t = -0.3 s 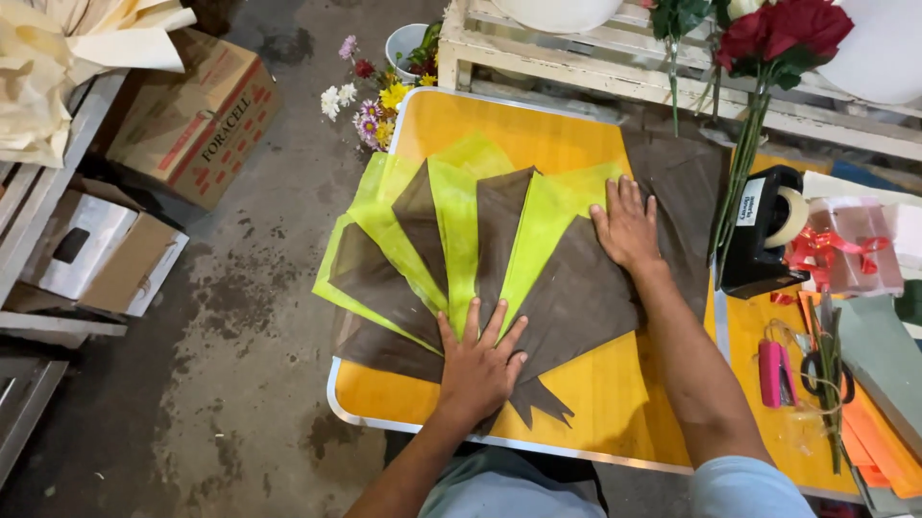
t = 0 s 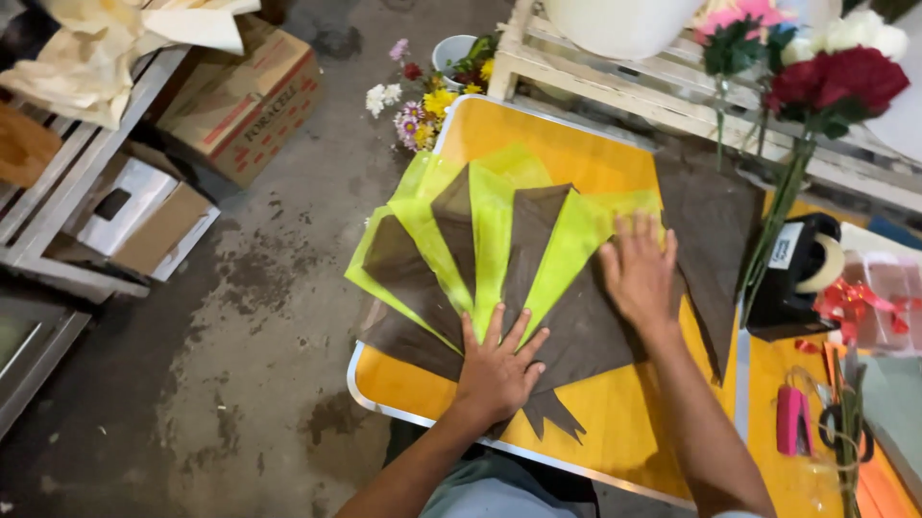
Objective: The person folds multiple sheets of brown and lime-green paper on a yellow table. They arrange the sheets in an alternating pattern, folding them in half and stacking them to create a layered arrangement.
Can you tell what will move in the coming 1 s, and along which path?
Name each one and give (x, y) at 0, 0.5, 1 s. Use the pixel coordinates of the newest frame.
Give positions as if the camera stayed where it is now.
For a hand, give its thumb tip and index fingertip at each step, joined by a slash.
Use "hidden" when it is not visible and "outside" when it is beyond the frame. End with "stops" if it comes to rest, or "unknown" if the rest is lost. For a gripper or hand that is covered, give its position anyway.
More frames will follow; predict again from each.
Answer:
right hand: (605, 247)/(618, 217) (544, 242)/(547, 211) (464, 273)/(451, 241)

